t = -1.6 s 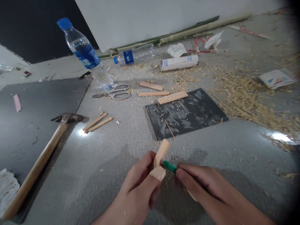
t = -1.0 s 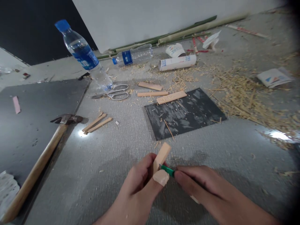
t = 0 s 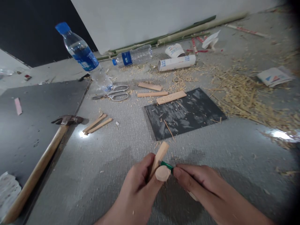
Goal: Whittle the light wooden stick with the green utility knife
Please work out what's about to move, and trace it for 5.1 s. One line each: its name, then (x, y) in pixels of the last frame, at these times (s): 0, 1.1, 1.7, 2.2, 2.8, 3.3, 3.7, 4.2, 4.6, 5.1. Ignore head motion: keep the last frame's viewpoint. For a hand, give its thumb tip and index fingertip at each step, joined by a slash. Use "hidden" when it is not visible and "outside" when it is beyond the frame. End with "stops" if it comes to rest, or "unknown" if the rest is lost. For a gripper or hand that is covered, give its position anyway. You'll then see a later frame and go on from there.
green utility knife: (171, 169) (171, 168) (172, 166) (170, 172) (173, 167) (173, 171) (171, 172) (171, 169) (172, 170) (182, 172)
left hand: (170, 166)/(159, 181) (170, 165)/(156, 182) (170, 167)/(166, 173) (161, 168)/(154, 159) (167, 167)/(163, 180) (170, 169)/(165, 180) (169, 172)/(166, 174) (171, 167)/(160, 180) (175, 168)/(166, 178) (172, 168)/(169, 179)
right hand: (172, 170)/(176, 193) (172, 167)/(175, 190) (169, 166)/(181, 189) (167, 173)/(173, 194) (172, 165)/(181, 188) (171, 170)/(169, 198) (169, 174)/(174, 196) (170, 170)/(174, 192) (171, 170)/(178, 192) (174, 174)/(171, 180)

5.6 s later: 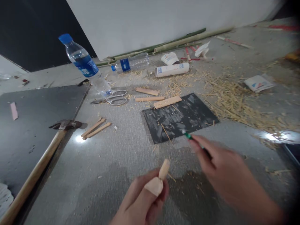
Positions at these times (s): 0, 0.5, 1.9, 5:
light wooden stick: (162, 175) (158, 174) (159, 162) (163, 164)
green utility knife: (199, 146) (190, 167) (178, 180) (212, 158)
left hand: (154, 169)/(157, 172) (160, 165)/(163, 181) (155, 155)/(150, 184) (158, 164)/(159, 183)
right hand: (189, 153)/(180, 145) (177, 163)/(166, 151) (179, 183)/(166, 177) (200, 156)/(195, 156)

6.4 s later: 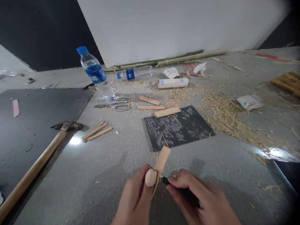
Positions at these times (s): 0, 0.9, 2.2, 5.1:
green utility knife: (182, 191) (204, 176) (185, 190) (220, 148)
left hand: (156, 172)/(157, 186) (155, 168)/(160, 181) (156, 168)/(157, 179) unknown
right hand: (170, 188)/(173, 194) (191, 166)/(192, 172) (172, 185)/(175, 194) (208, 144)/(210, 150)

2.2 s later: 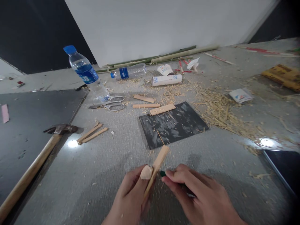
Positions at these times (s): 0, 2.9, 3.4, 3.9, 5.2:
green utility knife: (179, 185) (212, 142) (182, 184) (192, 163) (177, 175)
right hand: (167, 181)/(170, 189) (200, 139)/(203, 144) (170, 180)/(171, 189) (181, 160)/(181, 162) (169, 175)/(164, 177)

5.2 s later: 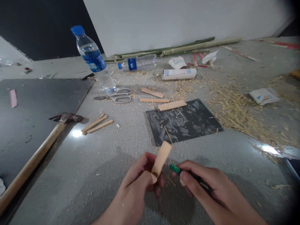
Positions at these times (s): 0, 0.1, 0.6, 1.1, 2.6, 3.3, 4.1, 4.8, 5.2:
light wooden stick: (157, 166) (157, 164) (160, 165) (162, 165) (160, 171) (159, 170) (160, 170) (158, 174) (158, 176)
green utility knife: (187, 176) (185, 176) (180, 179) (175, 176) (174, 180) (176, 173) (173, 178) (187, 167) (190, 176)
left hand: (158, 179)/(161, 171) (160, 176)/(164, 171) (172, 183)/(162, 183) (174, 183)/(161, 189) (177, 185)/(168, 187) (172, 178)/(162, 186) (171, 185)/(155, 192) (173, 177)/(162, 189) (163, 162)/(163, 186)
right hand: (179, 175)/(171, 177) (177, 177)/(168, 179) (174, 178)/(173, 192) (174, 178)/(182, 200) (174, 179)/(176, 201) (174, 174)/(184, 198) (170, 178)/(174, 202) (186, 168)/(197, 194) (184, 174)/(174, 166)

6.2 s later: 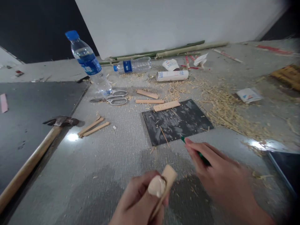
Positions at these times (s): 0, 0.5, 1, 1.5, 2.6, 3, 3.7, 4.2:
light wooden stick: (164, 190) (154, 171) (153, 168) outside (151, 200) (157, 178) (170, 175) (175, 180)
green utility knife: (198, 153) (176, 176) (190, 164) (243, 157) (203, 177) (201, 172) (206, 174) (204, 181)
left hand: (158, 166)/(162, 187) (156, 158)/(159, 181) (153, 158)/(159, 175) (164, 219)/outside (165, 189)/(160, 188) (165, 157)/(162, 170) (177, 182)/(179, 171) (185, 190)/(174, 196)
right hand: (191, 155)/(183, 149) (169, 178)/(163, 174) (182, 162)/(178, 162) (226, 165)/(211, 156) (197, 179)/(193, 180) (186, 172)/(184, 171) (187, 170)/(182, 168) (184, 175)/(182, 175)

